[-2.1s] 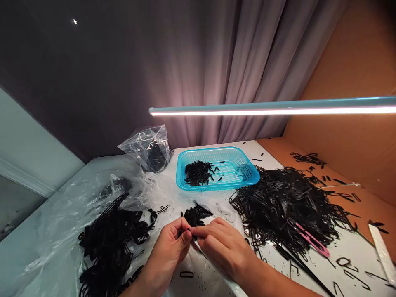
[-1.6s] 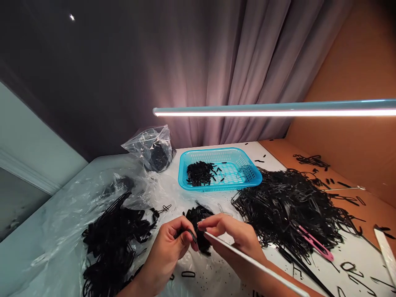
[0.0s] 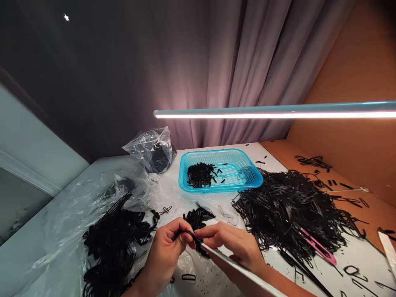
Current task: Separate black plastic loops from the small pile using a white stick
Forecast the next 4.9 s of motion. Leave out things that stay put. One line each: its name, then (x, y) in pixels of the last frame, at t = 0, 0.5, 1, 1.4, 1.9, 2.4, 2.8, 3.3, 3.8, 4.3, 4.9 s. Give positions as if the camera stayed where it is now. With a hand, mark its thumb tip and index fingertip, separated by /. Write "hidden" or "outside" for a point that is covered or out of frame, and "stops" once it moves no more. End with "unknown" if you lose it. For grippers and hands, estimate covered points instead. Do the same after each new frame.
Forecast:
white stick: (243, 271) (245, 274) (216, 277) (251, 233) (261, 273) (259, 235) (254, 222) (235, 227) (244, 226) (241, 240) (234, 270)
black plastic loop piece: (194, 238) (193, 238) (193, 236) (191, 238) (194, 219) (191, 209) hidden hidden hidden hidden hidden
black plastic loop piece: hidden hidden hidden hidden hidden hidden hidden hidden (184, 221) (184, 224) (192, 232)
left hand: (192, 234)/(191, 243) (193, 234)/(192, 243) (196, 233)/(192, 242) (195, 236)/(195, 241) (197, 216)/(193, 222) (199, 198)/(196, 209) (214, 162)/(210, 165) (185, 224)/(190, 223) (180, 221)/(186, 223) (186, 224)/(187, 228) (193, 228)/(194, 226)
right hand: (208, 251)/(207, 251) (207, 255)/(206, 254) (211, 257)/(202, 261) (216, 218)/(217, 223) (220, 248)/(220, 249) (222, 222)/(223, 225) (223, 218)/(227, 223) (214, 227)/(217, 231) (211, 219)/(214, 223) (210, 226)/(213, 229) (207, 243)/(207, 245)

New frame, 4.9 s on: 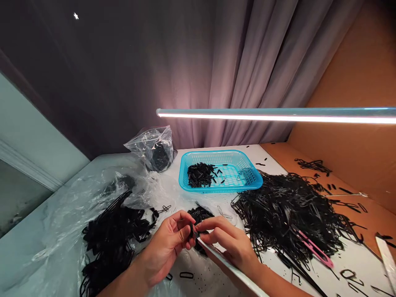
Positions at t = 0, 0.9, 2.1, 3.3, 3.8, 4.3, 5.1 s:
white stick: (233, 269) (214, 271) hidden (242, 238) (255, 249) (228, 267) (228, 271)
black plastic loop piece: hidden hidden hidden hidden (183, 215) (190, 230) (192, 233)
left hand: (193, 226)/(193, 225) (194, 225)/(185, 233) (192, 223)/(186, 231) (183, 218)/(184, 219) (183, 213)/(184, 213) (190, 226)/(186, 227) (191, 229)/(186, 233)
right hand: (206, 241)/(206, 243) (206, 249)/(196, 250) (205, 247)/(197, 248) (213, 221)/(219, 228) (212, 223)/(212, 228) (205, 244)/(204, 245) (205, 247)/(205, 249)

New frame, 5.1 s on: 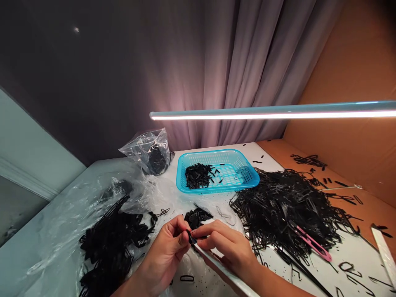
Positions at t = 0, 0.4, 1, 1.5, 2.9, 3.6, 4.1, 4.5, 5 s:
white stick: (226, 272) (216, 266) (225, 269) (208, 267) (238, 262) (221, 268) (230, 268) (223, 269) (210, 272)
black plastic loop piece: hidden hidden hidden hidden (187, 226) (191, 233) stops
left hand: (189, 232)/(185, 236) (191, 231)/(183, 234) (187, 228)/(180, 233) (189, 228)/(182, 233) (187, 219)/(187, 220) (191, 228)/(185, 233) (189, 226)/(181, 233) (189, 227)/(183, 233) (190, 227)/(184, 235)
right hand: (203, 249)/(203, 251) (205, 245)/(197, 243) (201, 249)/(200, 249) (201, 248)/(194, 245) (210, 238)/(209, 240) (202, 245)/(201, 247) (204, 247)/(199, 242) (203, 246)/(201, 250) (202, 248)/(197, 252)

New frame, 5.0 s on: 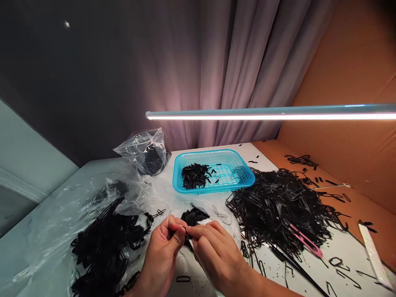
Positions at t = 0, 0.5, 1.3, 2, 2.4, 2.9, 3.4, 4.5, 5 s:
white stick: (206, 272) (221, 267) (238, 238) (236, 236) (237, 243) (232, 266) (227, 268) (225, 269) (216, 266)
left hand: (187, 227)/(181, 236) (182, 240)/(187, 250) (175, 208)/(181, 212) (183, 220)/(188, 226) (187, 225)/(186, 232) (190, 228)/(185, 229) (191, 231)/(186, 233) (186, 228)/(178, 233) (188, 229)/(178, 237)
right hand: (199, 248)/(193, 252) (202, 239)/(196, 237) (209, 223)/(216, 232) (207, 225)/(213, 231) (205, 229)/(206, 234) (201, 243)/(200, 245) (199, 245)/(197, 245) (199, 247)/(193, 242) (200, 242)/(194, 241)

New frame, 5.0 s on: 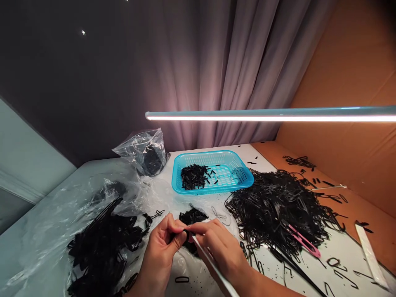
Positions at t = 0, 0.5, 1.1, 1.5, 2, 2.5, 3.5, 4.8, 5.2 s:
white stick: (215, 267) (236, 232) (236, 236) (238, 266) (233, 267) (217, 270) (229, 266) (222, 290) (245, 281)
left hand: (188, 230)/(178, 238) (171, 217)/(173, 227) (192, 228)/(199, 222) (187, 223)/(185, 229) (188, 229)/(184, 234) (189, 230)/(184, 241) (186, 232)/(181, 240) (195, 234)/(184, 236) (188, 234)/(178, 235)
right hand: (200, 243)/(194, 242) (208, 223)/(211, 228) (207, 224)/(210, 229) (200, 240)/(202, 245) (198, 247)/(200, 249) (202, 242)/(192, 239) (198, 250)/(200, 250) (200, 237)/(199, 243) (203, 253)/(201, 256)

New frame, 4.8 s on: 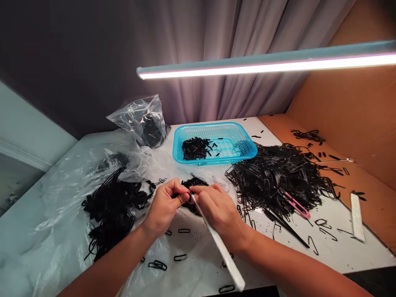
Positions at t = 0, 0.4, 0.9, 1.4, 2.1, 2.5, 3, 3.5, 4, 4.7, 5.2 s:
white stick: (216, 237) (237, 231) (235, 232) (216, 238) (239, 205) (240, 188) (238, 192) (236, 213) (229, 222) (228, 226) (225, 233)
black plastic loop piece: (190, 196) (185, 198) (187, 199) (189, 198) (197, 206) hidden hidden hidden hidden hidden hidden
black plastic loop piece: hidden hidden hidden hidden hidden hidden hidden (189, 187) (187, 195) stops
left hand: (193, 196)/(183, 198) (186, 195)/(176, 197) (186, 195)/(179, 196) (188, 195)/(182, 199) (186, 218)/(192, 221) (166, 181)/(163, 182) (186, 188)/(193, 185) (188, 189)/(190, 183) (188, 191)/(189, 192) (186, 190)/(183, 196) (186, 191)/(183, 197)
right hand: (198, 198)/(197, 203) (200, 210)/(198, 212) (201, 211)/(195, 210) (200, 211)/(194, 213) (207, 188)/(207, 192) (210, 186)/(217, 192) (206, 185)/(206, 187) (203, 195)/(204, 198) (197, 203)/(197, 203) (195, 207)/(193, 206) (196, 206)/(194, 207)

